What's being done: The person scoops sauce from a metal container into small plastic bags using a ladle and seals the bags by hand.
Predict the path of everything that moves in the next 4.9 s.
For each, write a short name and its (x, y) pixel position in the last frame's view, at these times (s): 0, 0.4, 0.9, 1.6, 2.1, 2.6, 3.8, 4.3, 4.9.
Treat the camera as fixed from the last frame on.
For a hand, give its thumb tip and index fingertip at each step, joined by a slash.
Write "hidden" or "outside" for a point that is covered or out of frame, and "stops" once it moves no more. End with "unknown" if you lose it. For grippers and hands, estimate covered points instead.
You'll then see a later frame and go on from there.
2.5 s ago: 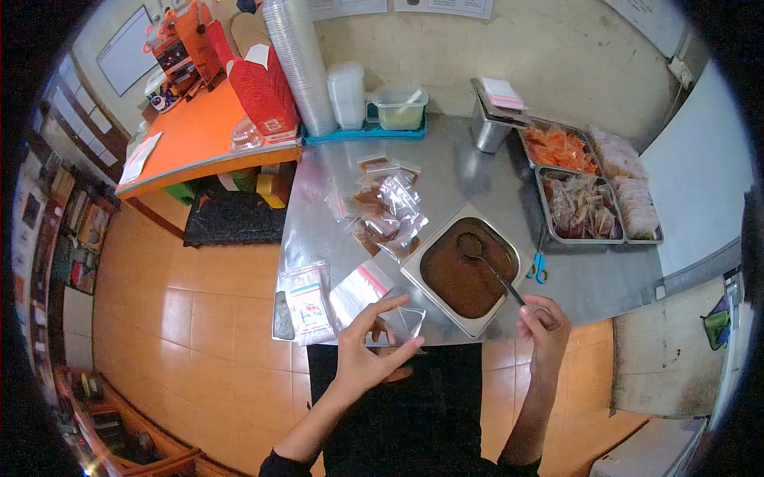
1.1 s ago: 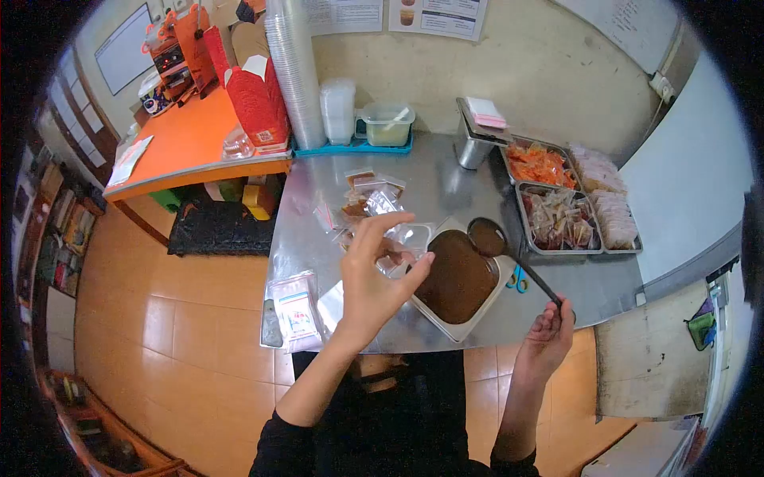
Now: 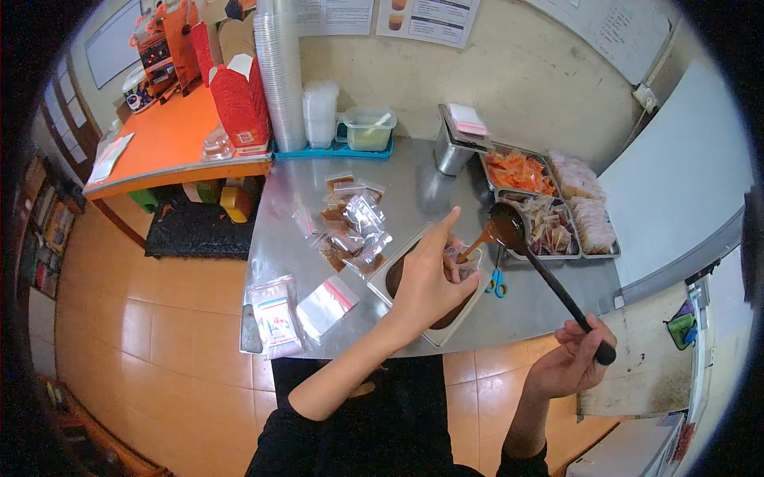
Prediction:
black ladle: (540, 267) (535, 263) (481, 297) (459, 290) stops
small clear zip bag: (461, 261) (459, 264) (447, 266) (452, 297) (430, 315) (357, 222) (365, 217) stops
small clear zip bag: hidden hidden hidden hidden hidden hidden (313, 315) (311, 329) (337, 331)
left hand: (476, 271)/(458, 207) (470, 274)/(451, 209) (458, 272)/(445, 236) (424, 287)/(423, 285) (391, 304)/(390, 305) (350, 214)/(339, 181) (300, 306)/(308, 305) (314, 312)/(311, 309) (321, 338)/(315, 329)
right hand: (599, 333)/(592, 316) (592, 315)/(580, 301) (524, 309)/(518, 300) (464, 295)/(471, 293) (402, 306)/(409, 300) (335, 318)/(336, 314) (304, 333)/(306, 323) (326, 344)/(330, 337) (355, 325)/(363, 323)

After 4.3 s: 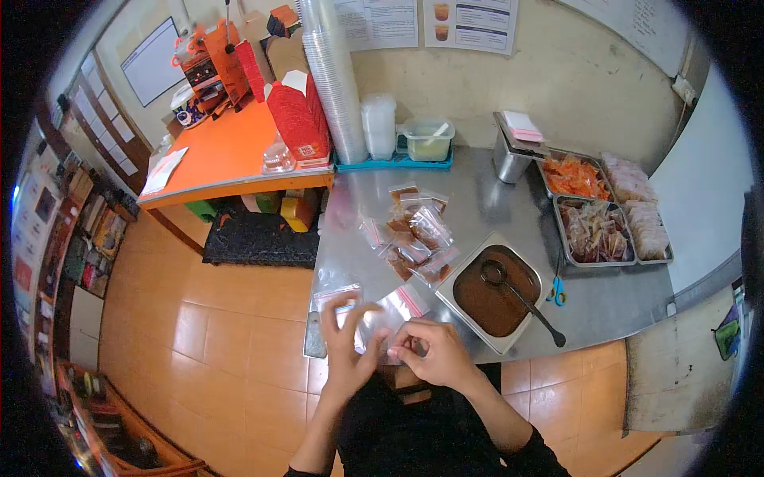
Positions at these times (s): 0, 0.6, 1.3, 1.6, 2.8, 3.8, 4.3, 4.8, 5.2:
black ladle: (522, 299) (522, 299) (522, 299) (518, 296) (539, 288) (595, 294) (593, 292) (556, 306) (556, 306)
small clear zip bag: (380, 335) (402, 338) (444, 340) (430, 331) (419, 271) (509, 272) (512, 271) (480, 264) (506, 283)
left hand: (385, 319)/(381, 317) (389, 344)/(383, 336) (459, 349)/(459, 311) (454, 340)/(443, 305) (442, 285)/(423, 249) (529, 283)/(512, 221) (529, 284)/(517, 223) (502, 276)/(506, 244) (516, 273)/(510, 258)
right hand: (393, 350)/(398, 344) (423, 332)/(430, 330) (473, 333)/(479, 325) (545, 324)/(546, 322) (588, 311)/(580, 308) (641, 346)/(632, 332) (632, 343)/(624, 333) (587, 308)/(602, 299) (537, 275)/(544, 273)

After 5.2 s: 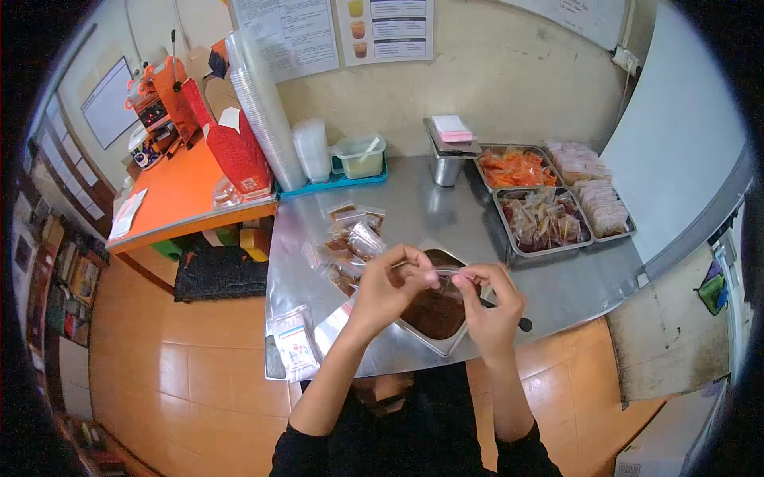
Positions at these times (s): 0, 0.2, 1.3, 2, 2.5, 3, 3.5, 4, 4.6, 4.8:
small clear zip bag: (445, 285) (445, 285) (447, 295) (444, 272) (367, 214) (390, 215) stops
small clear zip bag: hidden hidden hidden hidden hidden hidden (342, 328) (337, 352) (376, 344) (373, 345)
left hand: (438, 276)/(430, 262) (426, 265)/(429, 264) (441, 276)/(440, 271) (433, 237)/(432, 233) (366, 182)/(362, 181) (316, 262)/(317, 262) (302, 333)/(306, 334) (330, 336)/(337, 336) (370, 339)/(378, 344) (362, 343)/(373, 348)
right hand: (460, 274)/(466, 271) (462, 276)/(469, 275) (453, 281)/(458, 280) (441, 301)/(446, 299) (436, 357)/(441, 333) (363, 370)/(375, 365) (336, 334)/(340, 330) (340, 368)/(338, 366) (439, 353)/(445, 340) (444, 359)/(453, 347)

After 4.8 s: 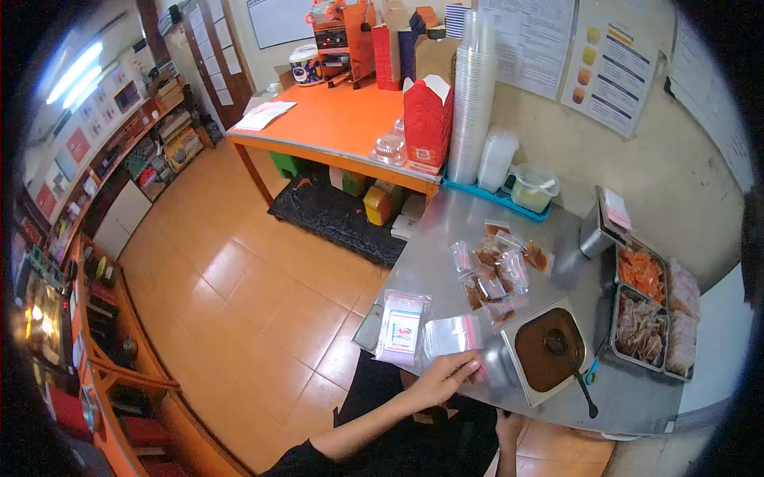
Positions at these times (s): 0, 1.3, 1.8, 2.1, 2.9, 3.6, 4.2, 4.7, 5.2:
black ladle: (574, 370) (574, 370) (574, 370) (574, 370) (577, 369) (564, 367) (593, 360) (600, 367) (643, 358)
small clear zip bag: (483, 367) (470, 370) (485, 367) (518, 392) (491, 356) (497, 330) (542, 309) (561, 312) (589, 335)
left hand: (478, 361)/(479, 369) (462, 391)/(450, 385) (471, 397)/(480, 342) (506, 404)/(532, 369) (498, 374)/(497, 359) (510, 349)/(504, 310) (551, 325)/(551, 290) (572, 326)/(575, 281) (596, 350)/(604, 299)
right hand: (497, 403)/(509, 397) (471, 382)/(475, 385) (507, 373)/(503, 363) (526, 386)/(530, 376) (594, 388)/(593, 383) (594, 391)/(585, 384) (618, 398)/(611, 390) (622, 405)/(617, 397) (669, 404)/(662, 392)

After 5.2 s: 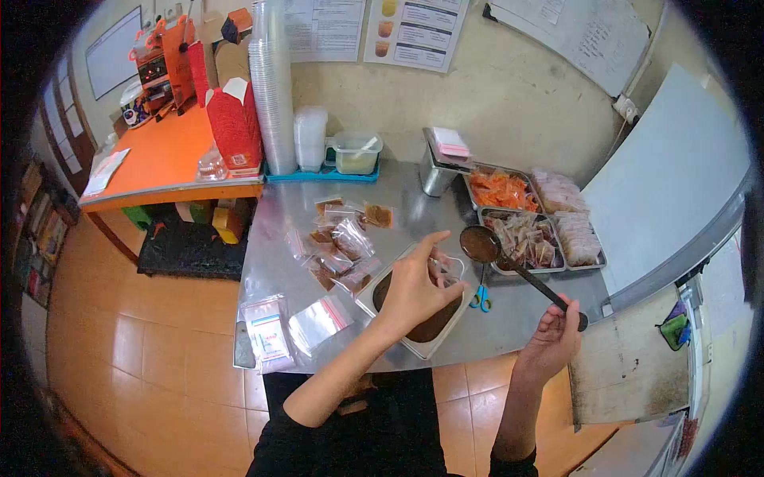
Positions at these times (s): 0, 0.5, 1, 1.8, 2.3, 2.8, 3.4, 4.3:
black ladle: (521, 271) (529, 274) (525, 277) hidden hidden hidden (420, 300) (420, 300)
small clear zip bag: (445, 271) (456, 276) (461, 274) (461, 251) hidden hidden (446, 317) (392, 233)
left hand: (462, 283)/(447, 231) (469, 285)/(453, 230) (468, 286)/(453, 231) (434, 285)/(417, 264) unknown
right hand: (582, 302)/(565, 293) (596, 313)/(579, 301) (591, 317)/(577, 308) (503, 308)/(498, 295) unknown

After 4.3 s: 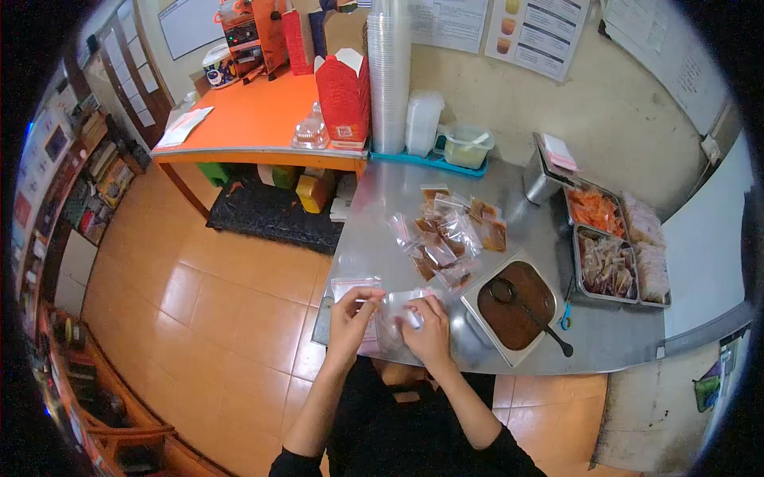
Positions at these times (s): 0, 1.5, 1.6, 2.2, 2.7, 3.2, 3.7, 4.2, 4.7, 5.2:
black ladle: (529, 312) (529, 312) (529, 312) (529, 312) (531, 315) (521, 337) (559, 304) (582, 312) (616, 313) (598, 332)
small clear zip bag: (405, 312) (419, 343) (419, 336) (459, 351) (453, 329) (447, 326) (478, 281) (524, 268) (550, 290) (553, 294)
left hand: (375, 297)/(381, 290) (406, 347)/(397, 346) (407, 344)/(399, 323) (459, 359)/(467, 322) (466, 345)/(459, 305) (466, 336)/(444, 296) (493, 294)/(481, 260) (539, 278)/(530, 230) (560, 302)/(559, 247) (564, 301)/(562, 250)
right hand: (404, 312)/(410, 308) (439, 336)/(445, 340) (442, 332)/(444, 331) (474, 345)/(478, 331) (557, 331)/(558, 329) (551, 350)/(546, 345) (600, 336)/(592, 331) (618, 349)/(610, 343) (653, 363)/(644, 349) (612, 387)/(613, 368)

